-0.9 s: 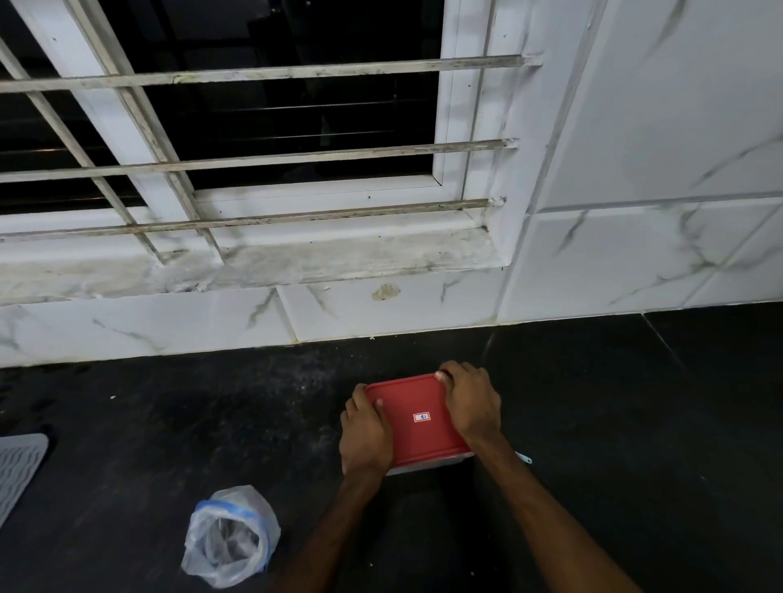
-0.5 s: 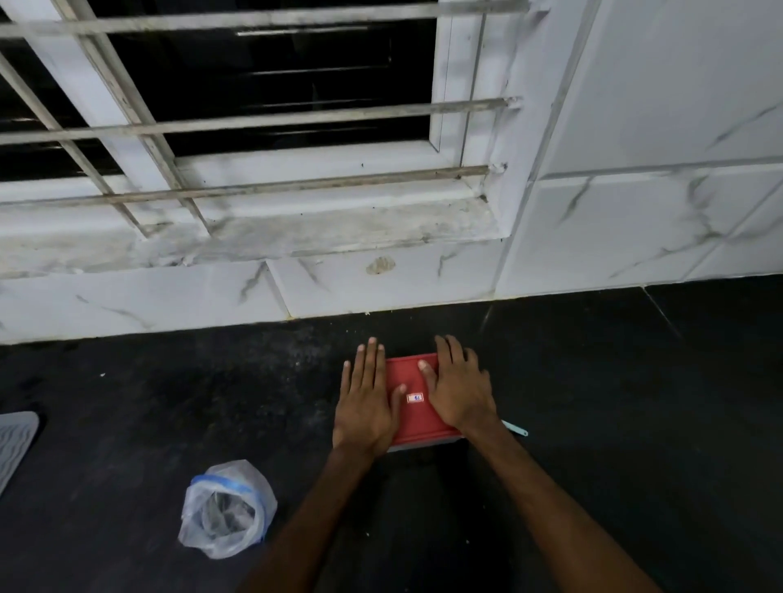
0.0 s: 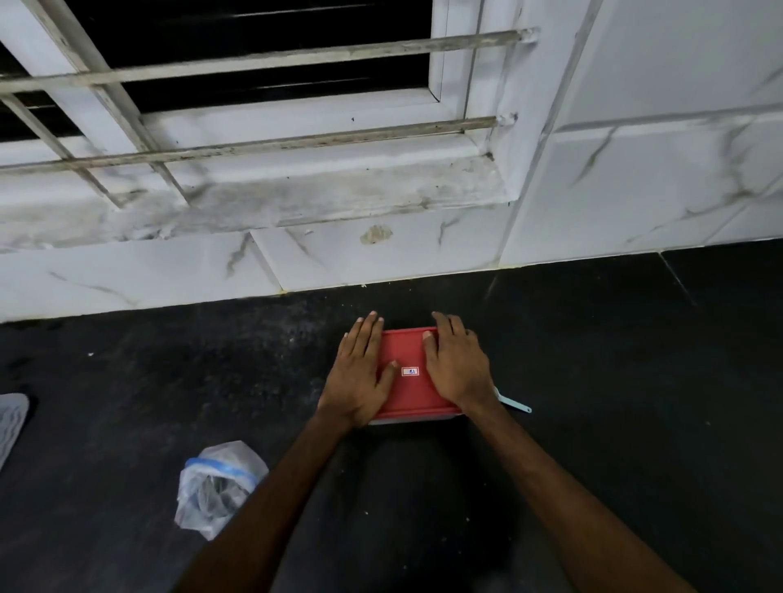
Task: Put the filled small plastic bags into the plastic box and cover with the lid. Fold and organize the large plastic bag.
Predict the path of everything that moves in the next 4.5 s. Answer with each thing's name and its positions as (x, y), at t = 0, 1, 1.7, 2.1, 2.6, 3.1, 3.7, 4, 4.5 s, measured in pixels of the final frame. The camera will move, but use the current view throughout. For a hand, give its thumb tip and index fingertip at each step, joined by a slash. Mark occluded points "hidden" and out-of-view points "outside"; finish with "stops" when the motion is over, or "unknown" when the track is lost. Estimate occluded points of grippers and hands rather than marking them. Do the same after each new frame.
light blue plastic spoon: (509, 401) (493, 393) (436, 348) (432, 353) (430, 349) (433, 361) stops
clear zip bag with blue seal: (218, 488) (218, 488) (218, 488) (218, 488) (218, 488) (227, 494) (234, 393) (220, 381) (234, 401)
left hand: (396, 362)/(377, 319) (399, 357)/(385, 319) (397, 379)/(378, 345) (399, 374)/(380, 347) (347, 363)/(322, 322) (204, 458)/(196, 503) (199, 403)/(219, 413) (152, 387)/(173, 380) (192, 374)/(200, 371)
right hand: (427, 333)/(437, 312) (491, 361)/(491, 366) (434, 367)/(440, 355) (423, 372)/(433, 339) (415, 353)/(432, 338) (266, 467)/(276, 454) (261, 410)/(267, 414) (273, 396)/(283, 402) (274, 374)/(272, 372)

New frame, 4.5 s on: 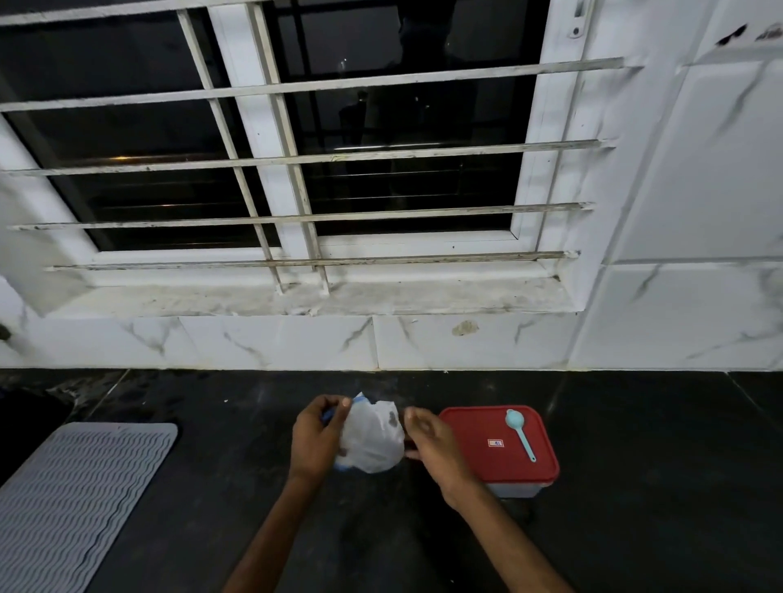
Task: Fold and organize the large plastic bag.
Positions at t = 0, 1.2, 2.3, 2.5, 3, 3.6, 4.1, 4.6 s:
clear zip bag with blue seal: (368, 434) (369, 410) (363, 416) (348, 413) (347, 420) (356, 454) (372, 458) (352, 454)
left hand: (347, 405)/(350, 406) (302, 416)/(310, 406) (312, 375)/(318, 398) (323, 375)/(334, 411) (299, 385)/(322, 404) (317, 399)/(322, 405) (344, 479)/(338, 477) (322, 459)/(321, 469)
right hand: (400, 417)/(394, 418) (420, 400)/(421, 401) (403, 405)/(409, 402) (387, 423)/(394, 415) (394, 439)/(392, 439) (394, 517)/(388, 524) (390, 460)/(403, 461) (402, 489)/(403, 481)

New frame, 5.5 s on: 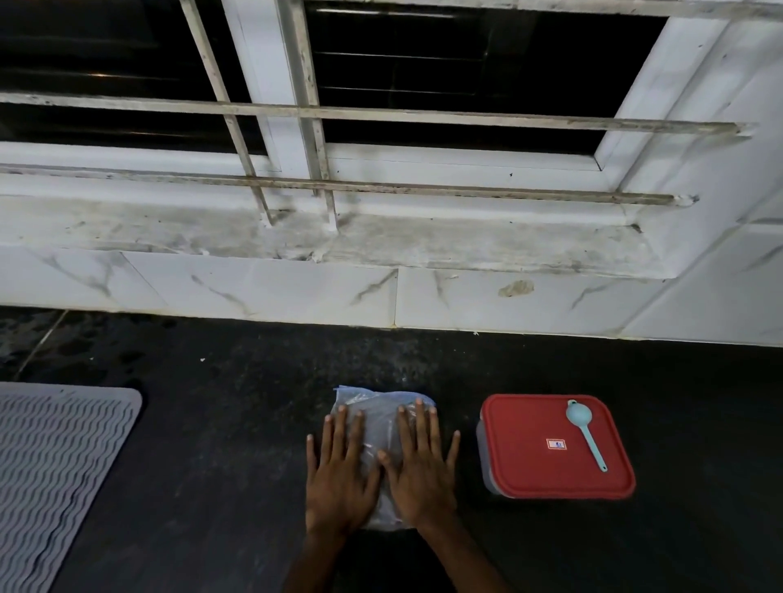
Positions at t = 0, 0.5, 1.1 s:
left hand: (376, 456)/(353, 420) (367, 428)/(360, 392) (364, 428)/(353, 393)
right hand: (382, 447)/(406, 421) (365, 433)/(371, 390) (361, 432)/(366, 391)

